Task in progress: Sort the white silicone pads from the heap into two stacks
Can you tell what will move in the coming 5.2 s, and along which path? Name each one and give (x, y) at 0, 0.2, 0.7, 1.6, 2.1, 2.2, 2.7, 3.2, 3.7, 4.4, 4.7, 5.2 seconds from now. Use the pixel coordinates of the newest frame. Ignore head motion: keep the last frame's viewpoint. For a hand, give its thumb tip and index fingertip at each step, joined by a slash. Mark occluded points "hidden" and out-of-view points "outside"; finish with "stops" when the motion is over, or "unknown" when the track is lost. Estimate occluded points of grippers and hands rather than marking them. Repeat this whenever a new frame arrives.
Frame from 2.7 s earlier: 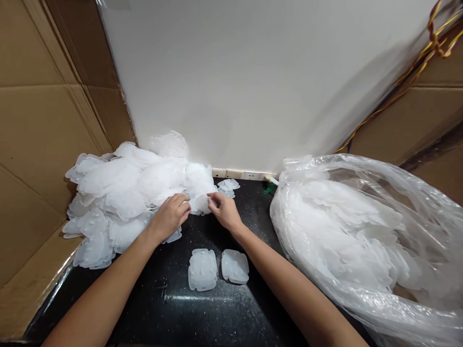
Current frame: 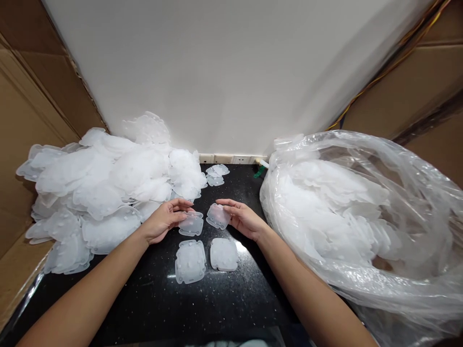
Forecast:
white silicone pad: (191, 224) (189, 264) (189, 263) (189, 263) (189, 263) (189, 263) (189, 263) (189, 263) (189, 263) hidden hidden hidden
white silicone pad: (218, 217) (223, 253) (226, 263) (226, 263) (226, 263) (226, 263) (226, 263) (226, 263) (226, 263) hidden hidden hidden
white silicone pad: hidden hidden hidden (188, 220) (189, 223) (188, 223) (191, 221) (191, 221) (190, 220) (186, 265) stops
white silicone pad: hidden hidden (185, 189) (198, 186) (213, 212) (213, 213) (215, 214) (215, 214) (214, 215) (226, 263) stops
white silicone pad: hidden hidden hidden hidden hidden hidden hidden hidden hidden hidden (191, 192) (203, 202)
left hand: (192, 214)/(191, 207) (186, 256)/(200, 250) (165, 202)/(174, 198) (190, 216)/(190, 205) (193, 209)/(190, 211) (193, 206)/(193, 211) (186, 197)/(192, 205) (183, 195)/(191, 206) (192, 215)/(193, 208) (185, 218)/(192, 212) (177, 206)/(183, 200) (180, 201)/(179, 204)
right hand: (222, 207)/(217, 202) (227, 241)/(212, 236) (191, 193)/(189, 190) (198, 184)/(204, 186) (223, 191)/(212, 201) (225, 191)/(213, 202) (224, 191)/(214, 203) (224, 192)/(213, 204) (219, 203)/(217, 209) (218, 198)/(213, 203) (197, 199)/(196, 193) (206, 195)/(210, 199)

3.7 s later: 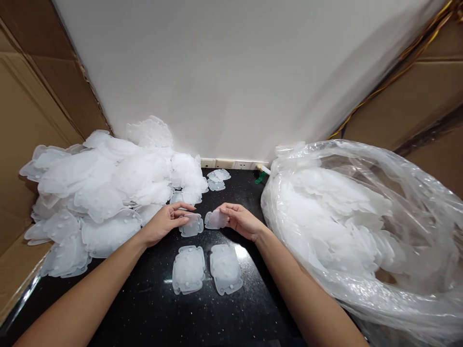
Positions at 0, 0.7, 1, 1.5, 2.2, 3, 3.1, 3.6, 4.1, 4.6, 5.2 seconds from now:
white silicone pad: (191, 225) (186, 271) (186, 271) (186, 271) (186, 271) (186, 271) (186, 271) hidden hidden hidden hidden
white silicone pad: (216, 220) (227, 271) (227, 271) (227, 271) (227, 271) (227, 271) (227, 271) hidden hidden hidden hidden
white silicone pad: hidden hidden hidden (180, 211) (190, 224) (190, 226) (189, 226) (188, 271) stops
white silicone pad: hidden hidden (192, 196) (205, 206) (217, 219) (218, 220) (217, 220) (231, 269) stops
white silicone pad: hidden hidden hidden hidden hidden hidden hidden (183, 205) (184, 204) (184, 202) (191, 226)
white silicone pad: hidden hidden hidden hidden hidden hidden hidden hidden (194, 187) (211, 195) (217, 219)
left hand: (194, 220)/(195, 213) (187, 222)/(194, 216) (179, 210)/(185, 204) (181, 205)/(181, 208) (185, 203)/(194, 210) (185, 203)/(194, 213) (187, 206)/(194, 213) (162, 325)/(197, 309) (179, 213)/(185, 212) (181, 209)/(180, 211) (193, 211)/(192, 206)
right hand: (222, 209)/(218, 214) (221, 203)/(215, 208) (199, 204)/(198, 198) (208, 200)/(212, 204) (224, 203)/(217, 208) (223, 205)/(216, 210) (222, 207)/(216, 211) (242, 276)/(229, 279) (194, 192)/(198, 188) (213, 195)/(218, 196) (230, 195)/(215, 208)

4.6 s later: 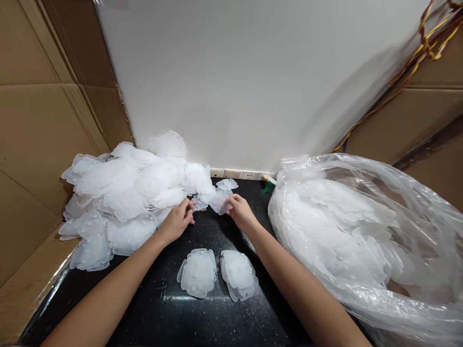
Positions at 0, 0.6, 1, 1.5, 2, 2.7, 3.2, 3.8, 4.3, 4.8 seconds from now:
white silicone pad: (198, 204) (203, 227) (203, 227) (203, 228) (202, 228) (202, 229) (199, 268) (195, 274) stops
white silicone pad: (221, 200) (227, 225) (227, 227) (227, 226) (226, 226) (226, 227) (237, 266) (240, 273) stops
white silicone pad: hidden (201, 201) (201, 201) (201, 201) (201, 201) (201, 201) (201, 201) (198, 202) (197, 208) (197, 214)
white silicone pad: hidden hidden hidden hidden hidden hidden (212, 193) (208, 196) (216, 209) (226, 219)
left hand: (195, 211)/(193, 213) (206, 213)/(204, 210) (196, 203)/(205, 209) (195, 201)/(205, 208) (195, 202)/(205, 208) (198, 204)/(204, 209) (207, 256)/(222, 256) (201, 213)/(204, 210) (200, 215)/(200, 217) (195, 203)/(192, 212)
right hand: (223, 200)/(228, 201) (239, 201)/(226, 212) (238, 204)/(225, 214) (237, 204)/(225, 214) (236, 203)/(225, 214) (232, 209)/(224, 214) (245, 251)/(233, 250) (212, 202)/(209, 200) (223, 202)/(225, 207) (236, 203)/(228, 210)

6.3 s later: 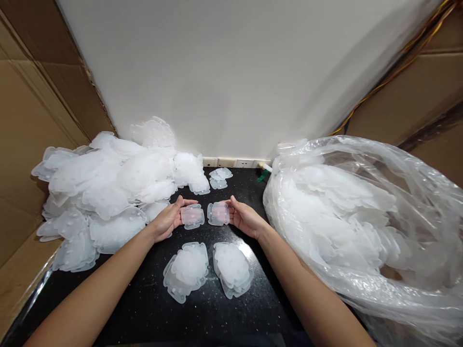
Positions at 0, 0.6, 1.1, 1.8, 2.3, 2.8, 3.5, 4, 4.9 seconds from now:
white silicone pad: (192, 216) (192, 216) (195, 218) (186, 272) (186, 272) (186, 272) (186, 272) (186, 272) hidden
white silicone pad: (218, 213) (218, 213) (222, 216) (232, 268) (232, 268) (232, 268) (232, 268) (232, 268) hidden
white silicone pad: hidden hidden hidden (161, 229) (187, 219) (189, 213) (189, 209) (189, 210) (190, 266)
white silicone pad: hidden hidden hidden (198, 187) (208, 188) (212, 210) (213, 210) (213, 211) (233, 262)
left hand: (185, 195)/(197, 203) (185, 194)/(197, 204) (195, 215)/(205, 212) (163, 239)/(166, 239) (193, 204)/(185, 209) (187, 198)/(193, 201) (187, 201)/(191, 195) (178, 190)/(187, 195) (191, 281)/(208, 262)
right hand: (229, 196)/(219, 204) (227, 196)/(219, 204) (229, 207)/(223, 208) (205, 197)/(203, 193) (203, 188)/(206, 189) (217, 204)/(219, 194) (225, 193)/(220, 197) (221, 197)/(218, 199) (231, 262)/(221, 246)

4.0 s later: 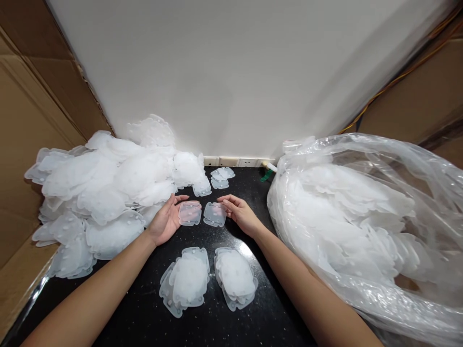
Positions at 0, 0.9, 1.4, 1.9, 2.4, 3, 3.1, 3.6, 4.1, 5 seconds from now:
stack of white silicone pads: (186, 280) (186, 280) (196, 280) (292, 206) (409, 205) hidden hidden hidden hidden hidden
stack of white silicone pads: (235, 277) (235, 277) (228, 275) (372, 229) (431, 208) hidden hidden hidden hidden hidden
white silicone pad: (190, 213) (190, 276) hidden hidden hidden hidden hidden hidden hidden hidden
white silicone pad: (215, 214) (236, 271) hidden hidden hidden hidden hidden hidden hidden hidden
left hand: (177, 192)/(187, 197) (191, 293)/(209, 271) (194, 283)/(206, 264) (306, 212)/(301, 194) (413, 219)/(410, 193) (346, 191)/(344, 195) (346, 190)/(340, 195) (343, 190)/(338, 195) (345, 191)/(344, 195) (344, 191)/(345, 196)
right hand: (222, 200)/(219, 202) (234, 271)/(223, 254) (224, 285)/(220, 257) (359, 222)/(366, 205) (446, 207)/(420, 184) (356, 195)/(350, 190) (354, 194)/(348, 194) (431, 190)/(416, 196) (359, 195)/(351, 195) (361, 196)/(355, 198)

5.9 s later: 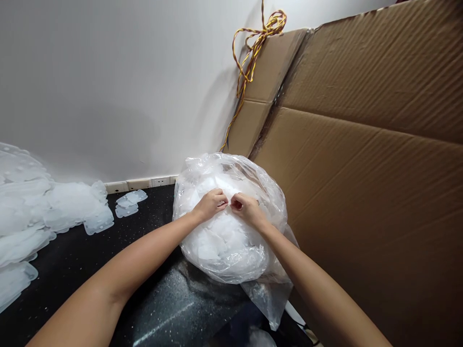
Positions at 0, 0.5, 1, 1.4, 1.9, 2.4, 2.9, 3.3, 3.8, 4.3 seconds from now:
white silicone pad: hidden (222, 199) (181, 234) outside outside outside outside outside outside outside
left hand: (226, 204)/(227, 207) (226, 198)/(227, 201) (204, 237)/(192, 239) (120, 331)/(113, 342) outside outside outside outside outside outside
right hand: (235, 207)/(233, 208) (239, 195)/(237, 200) (210, 227)/(209, 227) (118, 339)/(124, 334) outside outside outside outside outside outside

